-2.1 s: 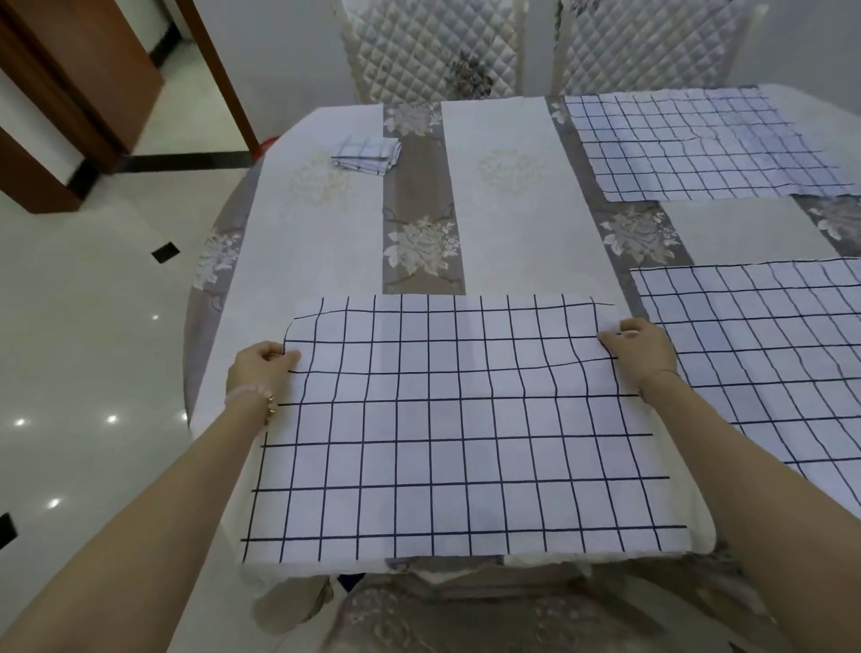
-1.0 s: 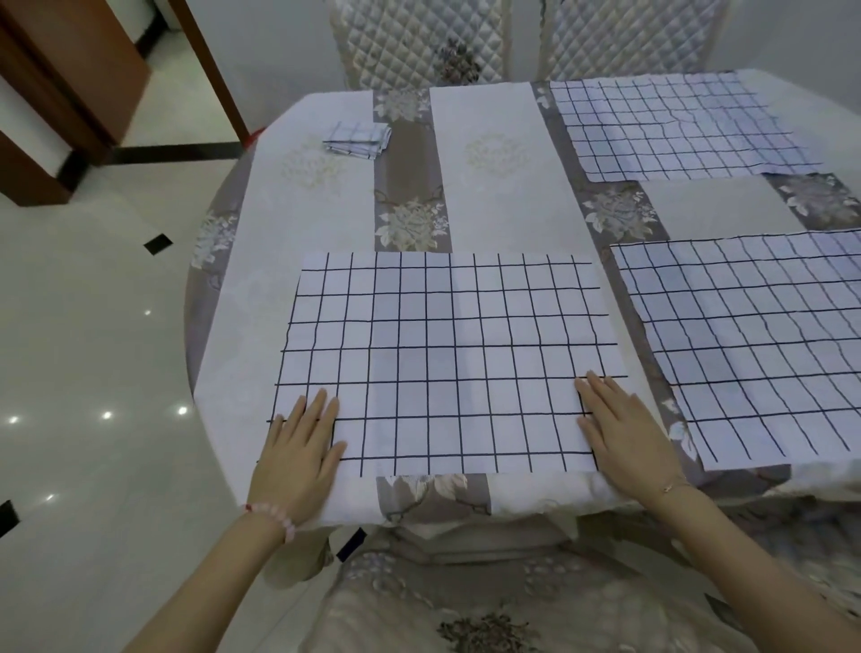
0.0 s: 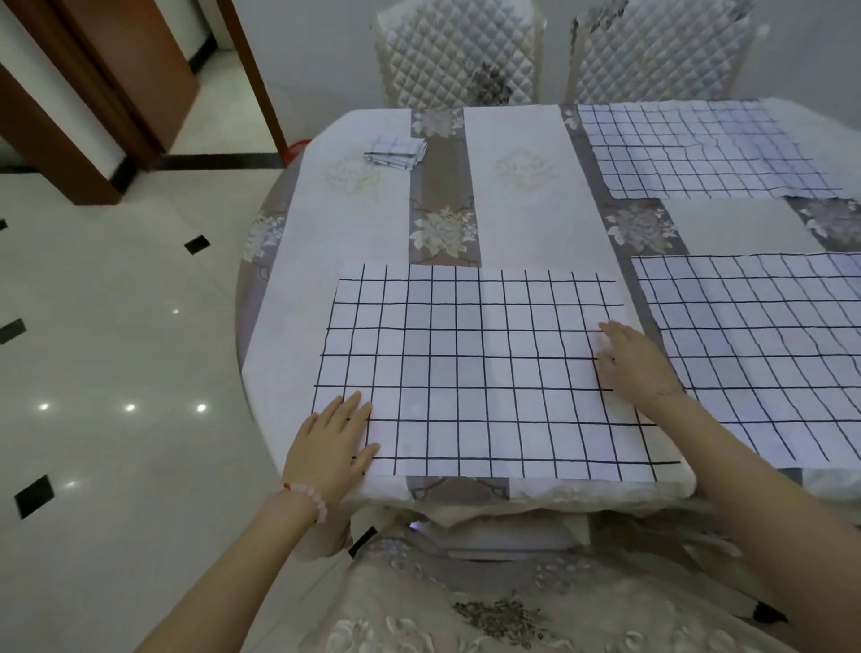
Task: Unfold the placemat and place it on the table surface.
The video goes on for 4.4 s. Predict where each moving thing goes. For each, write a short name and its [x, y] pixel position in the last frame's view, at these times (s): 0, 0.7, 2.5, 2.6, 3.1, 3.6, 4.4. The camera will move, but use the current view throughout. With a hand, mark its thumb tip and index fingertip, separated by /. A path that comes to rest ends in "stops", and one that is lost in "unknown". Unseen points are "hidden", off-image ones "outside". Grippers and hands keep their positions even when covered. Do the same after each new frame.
white grid-pattern placemat: [482, 366] [339, 130] stops
left hand: [376, 437]/[364, 411] [282, 623]/[297, 616] unknown
right hand: [602, 351]/[603, 324] [483, 538]/[470, 546] unknown

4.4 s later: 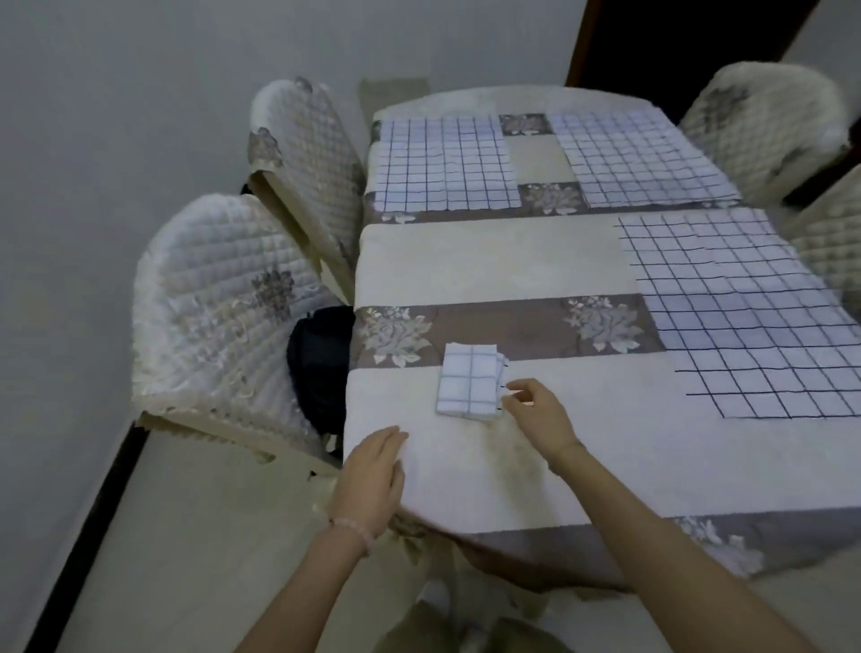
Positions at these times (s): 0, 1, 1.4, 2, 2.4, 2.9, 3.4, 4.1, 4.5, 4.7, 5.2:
white grid-pattern placemat: [471, 381] [495, 416] [503, 457] [500, 451] [479, 425] [478, 455] [484, 473] [512, 463] [508, 479] [505, 483] [488, 462]
left hand: [394, 463]/[401, 448] [463, 449]/[463, 406] [522, 471]/[523, 435] [493, 445]/[520, 442] [417, 408]/[442, 399] [447, 451]/[454, 438] [455, 436]/[443, 410] [531, 462]/[523, 428] [522, 456]/[521, 444] [499, 445]/[514, 450] [420, 421]/[435, 423]
right hand: [504, 395]/[505, 386] [521, 433]/[523, 430] [515, 449]/[513, 431] [502, 442]/[502, 425] [518, 467]/[521, 454] [527, 468]/[519, 457] [511, 452]/[498, 456] [526, 431]/[511, 427] [531, 434]/[516, 438] [531, 436]/[519, 442] [582, 431]/[569, 435]

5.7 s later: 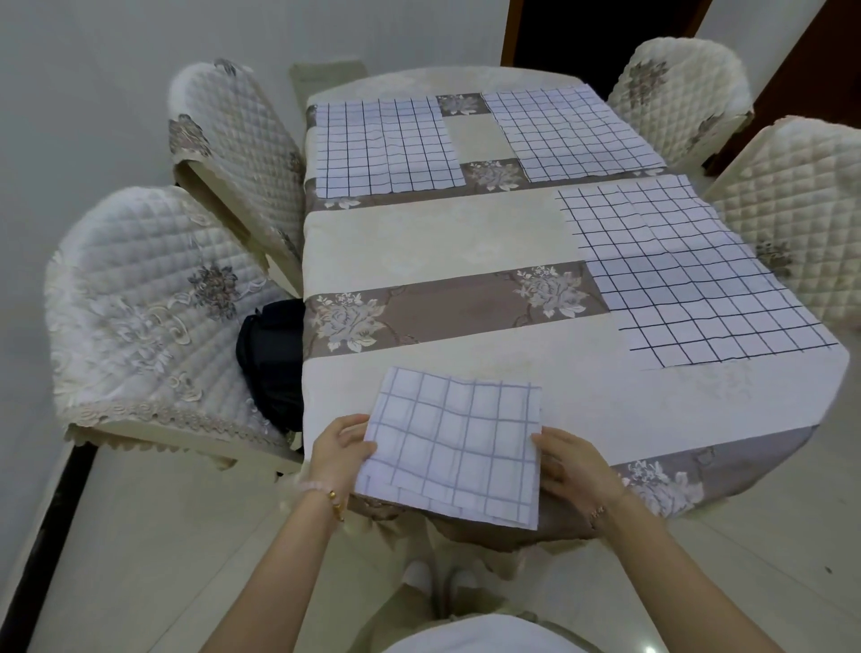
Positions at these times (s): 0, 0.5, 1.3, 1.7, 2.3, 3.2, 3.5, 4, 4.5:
white grid-pattern placemat: [452, 446] [440, 433] [470, 480] [492, 447] [517, 443] [464, 396] [463, 415] stops
left hand: [374, 447]/[371, 424] [455, 449]/[440, 417] [345, 383]/[335, 406] [375, 440]/[373, 441] [418, 442]/[416, 437] [288, 358]/[302, 348] [282, 304]/[279, 306] [316, 395]/[318, 402] [322, 383]/[311, 395]
right hand: [529, 437]/[520, 432] [501, 457]/[491, 456] [575, 397]/[568, 401] [597, 378]/[593, 379] [412, 473]/[419, 418] [583, 302]/[573, 326] [588, 293]/[581, 302] [590, 336]/[588, 359] [595, 416]/[609, 436]

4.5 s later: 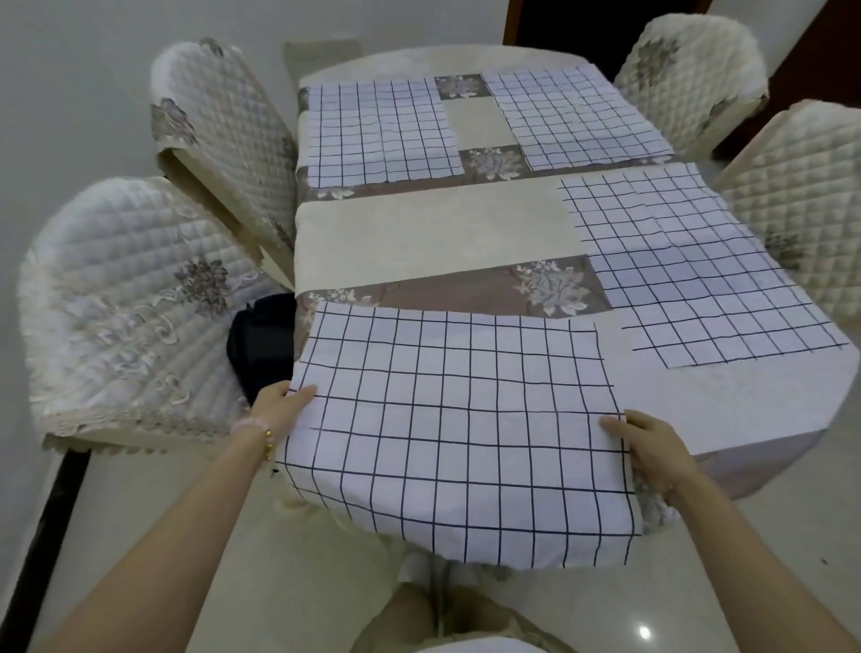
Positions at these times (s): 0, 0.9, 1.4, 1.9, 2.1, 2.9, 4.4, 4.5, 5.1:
white grid-pattern placemat: [460, 424] [253, 597] outside outside outside outside [385, 245] [388, 251] [365, 239]
left hand: [313, 385]/[302, 396] outside outside outside outside outside [374, 166]/[376, 177] [374, 180]/[371, 190] [336, 178]/[336, 189]
right hand: [595, 421]/[609, 440] [380, 423]/[398, 437] [162, 568]/[180, 577] outside/[0, 498] outside [67, 74]/[80, 103] [395, 349]/[389, 375] [396, 358]/[393, 360] [326, 325]/[342, 369]

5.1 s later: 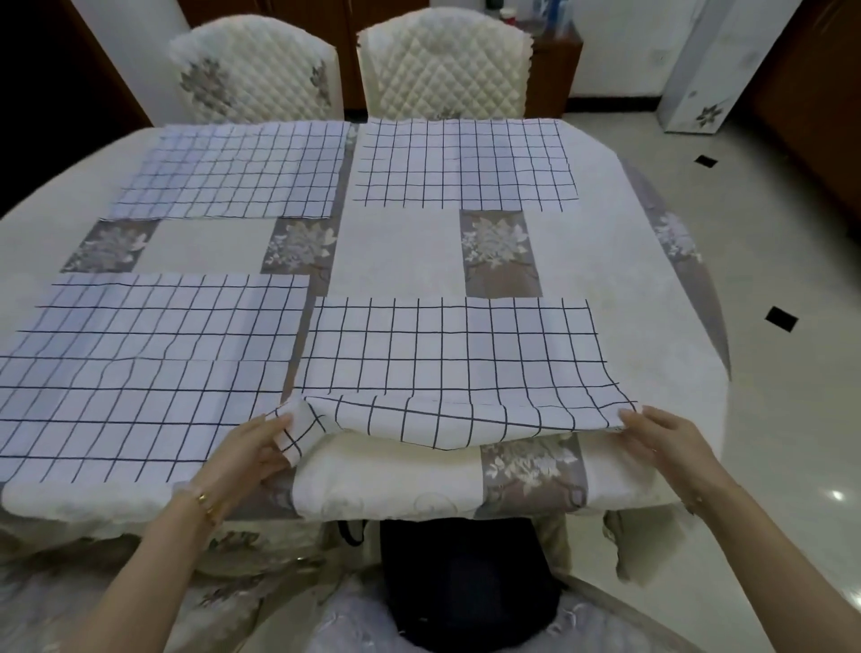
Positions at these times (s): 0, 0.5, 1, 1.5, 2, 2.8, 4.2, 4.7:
white grid-pattern placemat: [455, 374] [469, 399] [468, 402] [464, 391] [467, 389] [470, 377] [478, 390] [478, 390]
left hand: [294, 414]/[307, 422] [298, 443]/[296, 449] [349, 437]/[338, 400] [361, 417]/[342, 376] [327, 398]/[303, 388] [339, 373]/[320, 357] [365, 391]/[368, 373] [341, 562]/[357, 569]
right hand: [621, 413]/[614, 430] [623, 416]/[628, 429] [603, 404]/[608, 379] [615, 384]/[622, 366] [605, 370]/[613, 364] [620, 367]/[629, 363] [611, 427]/[600, 413] [601, 575]/[597, 602]

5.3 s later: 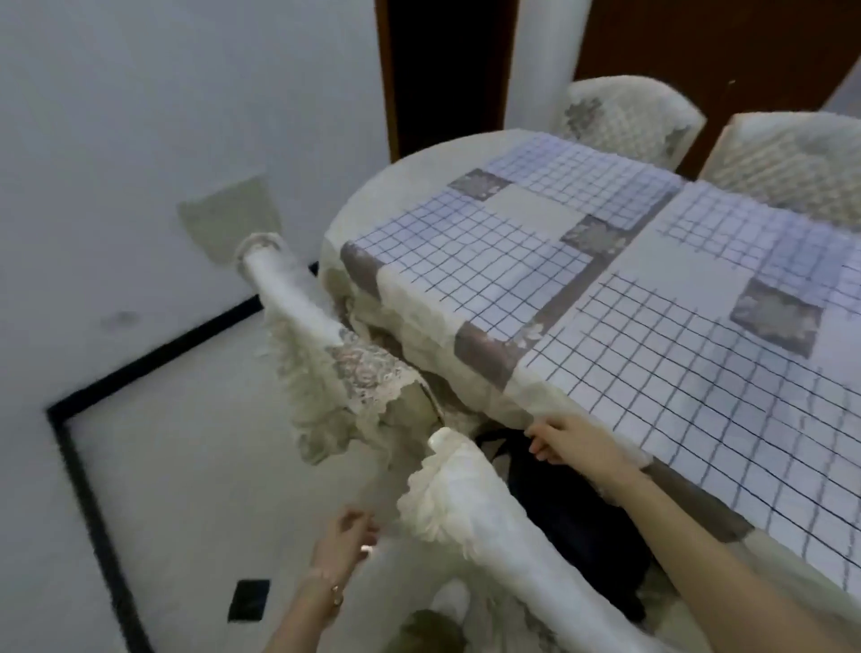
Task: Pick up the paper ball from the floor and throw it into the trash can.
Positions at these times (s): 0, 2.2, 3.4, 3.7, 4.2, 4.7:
crumpled white paper ball: hidden [172, 243] [261, 325] [258, 329] [223, 291] [185, 220]
crumpled white paper ball: hidden [261, 355] [261, 355] [265, 355] [276, 303] [251, 225]

